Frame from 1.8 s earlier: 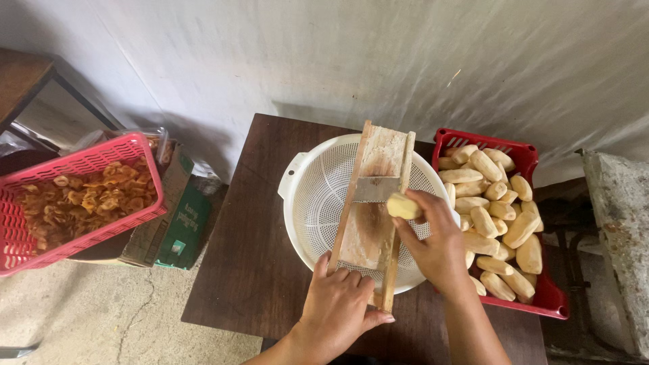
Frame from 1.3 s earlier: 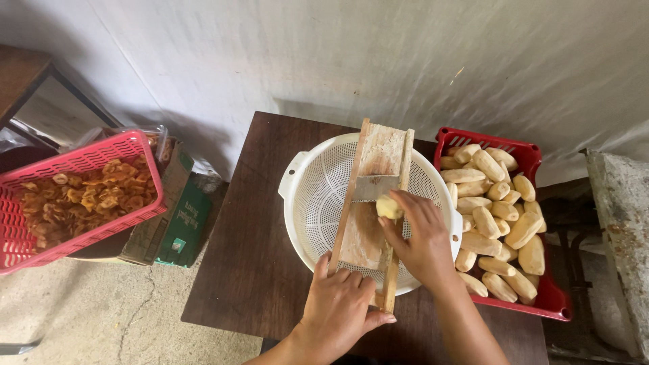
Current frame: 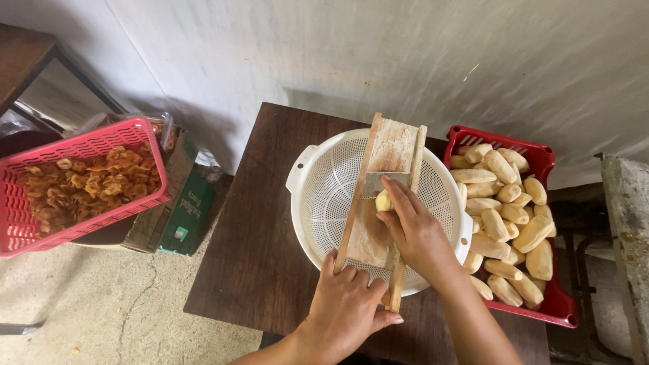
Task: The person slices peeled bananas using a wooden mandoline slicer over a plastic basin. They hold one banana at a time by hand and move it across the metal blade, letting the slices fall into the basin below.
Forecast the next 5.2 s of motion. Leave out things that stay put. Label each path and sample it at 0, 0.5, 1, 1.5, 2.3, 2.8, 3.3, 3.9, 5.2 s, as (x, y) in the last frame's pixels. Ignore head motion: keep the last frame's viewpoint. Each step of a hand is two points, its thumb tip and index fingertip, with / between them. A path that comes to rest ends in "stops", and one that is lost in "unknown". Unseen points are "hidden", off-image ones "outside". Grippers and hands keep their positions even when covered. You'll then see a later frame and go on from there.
peeled banana: (384, 202) (385, 202) (384, 191) (384, 189) (394, 173) (388, 204) (387, 190) (385, 190) (383, 183)
left hand: (401, 323)/(373, 294) (404, 313)/(375, 295) (404, 308)/(375, 293) (404, 308)/(376, 294) (403, 309)/(374, 298) (403, 309)/(377, 299) (402, 307)/(374, 295) (402, 304)/(376, 295) (400, 299)/(376, 291)
right hand: (381, 214)/(387, 179) (382, 213)/(386, 182) (379, 203)/(384, 174) (377, 200)/(387, 171) (391, 178)/(400, 148) (385, 215)/(394, 190) (384, 199)/(393, 174) (384, 198)/(390, 172) (380, 190)/(386, 168)

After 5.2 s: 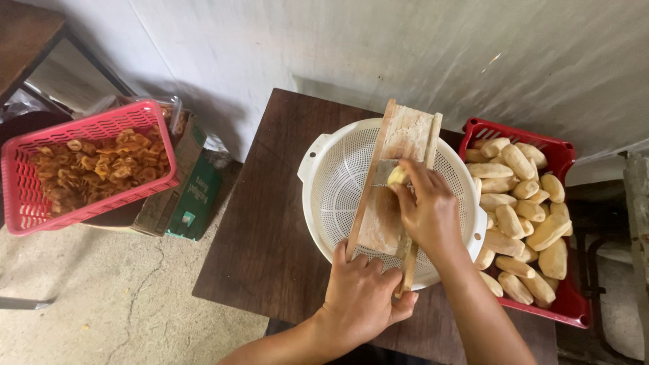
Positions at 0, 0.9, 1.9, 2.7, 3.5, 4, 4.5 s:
peeled banana: (399, 176) (396, 199) (419, 160) (398, 163) (395, 189) (402, 157) (392, 189)
right hand: (395, 183)/(403, 160) (399, 210)/(404, 181) (411, 169)/(428, 143) (402, 163)/(398, 142) (399, 197)/(397, 172) (404, 166)/(409, 136) (396, 198)/(396, 173)

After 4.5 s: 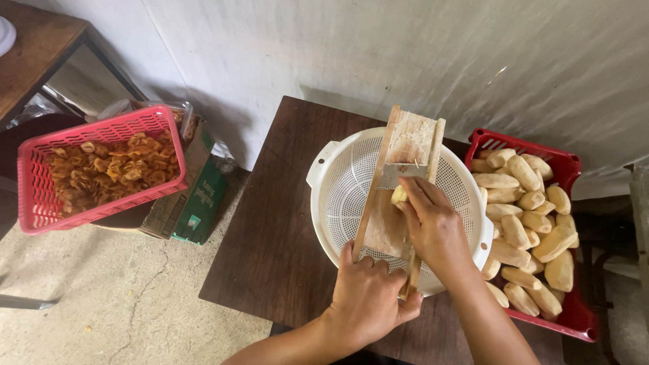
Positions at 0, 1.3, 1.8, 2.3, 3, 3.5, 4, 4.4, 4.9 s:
peeled banana: (400, 195) (400, 173) (405, 181) (399, 184) (417, 161) (447, 158) (453, 161) (420, 186) (405, 196)
left hand: (418, 296)/(395, 288) (415, 291)/(393, 284) (417, 294)/(392, 291) (416, 292)/(394, 286) (414, 296)/(387, 286) (402, 284)/(381, 289) (398, 282)/(382, 288) (431, 321)/(396, 298) (425, 312)/(399, 297)
right hand: (404, 204)/(404, 179) (403, 180)/(404, 156) (410, 186)/(413, 161) (404, 191)/(403, 168) (416, 167)/(428, 141) (448, 168)/(461, 145) (452, 168)/(467, 147) (420, 197)/(426, 171) (406, 206)/(407, 181)

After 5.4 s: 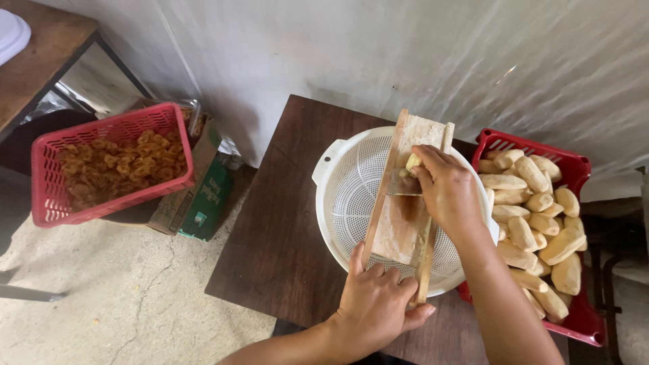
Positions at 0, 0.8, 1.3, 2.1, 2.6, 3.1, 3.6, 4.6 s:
peeled banana: (414, 162) (409, 174) (420, 194) (411, 169) (399, 204) (409, 162) (422, 179) (415, 162)
right hand: (414, 169)/(415, 146) (412, 180)/(414, 159) (421, 204)/(431, 177) (411, 173)/(414, 153) (402, 216)/(407, 195) (410, 171)/(411, 149) (420, 185)/(432, 163) (413, 165)/(420, 147)

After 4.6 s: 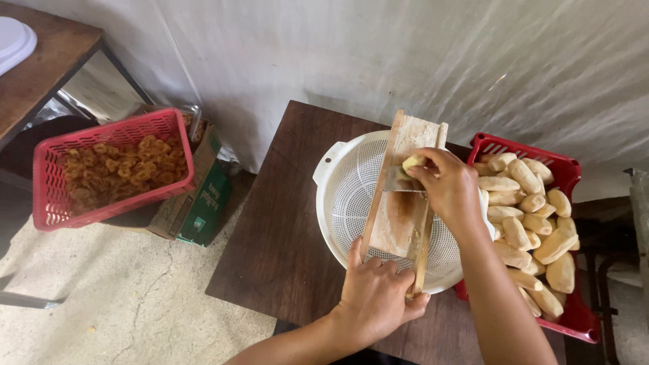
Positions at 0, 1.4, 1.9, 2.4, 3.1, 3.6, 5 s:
peeled banana: (413, 163) (413, 202) (407, 178) (421, 191) (406, 169) (408, 211) (406, 177)
right hand: (410, 167)/(417, 149) (414, 213)/(415, 188) (405, 185)/(412, 165) (421, 199)/(429, 176) (404, 173)/(410, 155) (404, 217)/(413, 199) (406, 182)/(412, 169)

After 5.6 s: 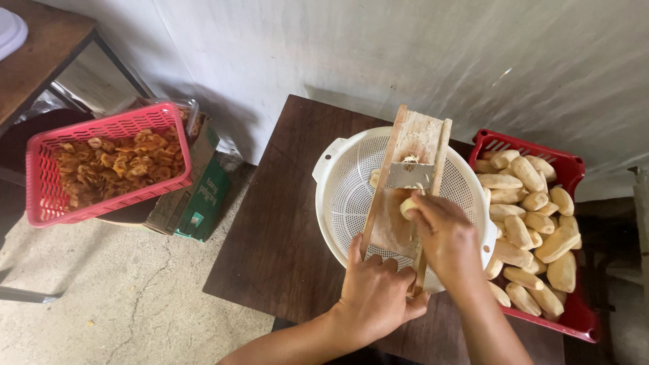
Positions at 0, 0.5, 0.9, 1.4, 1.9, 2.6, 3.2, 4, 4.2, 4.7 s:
peeled banana: (409, 207) (408, 166) (420, 195) (409, 174) (418, 195) (407, 165) (412, 197) (420, 190) (408, 205) (407, 165)
right hand: (409, 212)/(415, 192) (408, 167)/(412, 154) (418, 199)/(427, 186) (410, 177)/(414, 169) (420, 199)/(427, 188) (406, 167)/(413, 158) (411, 205)/(419, 197) (421, 195)/(427, 186) (411, 212)/(417, 203) (407, 168)/(414, 164)

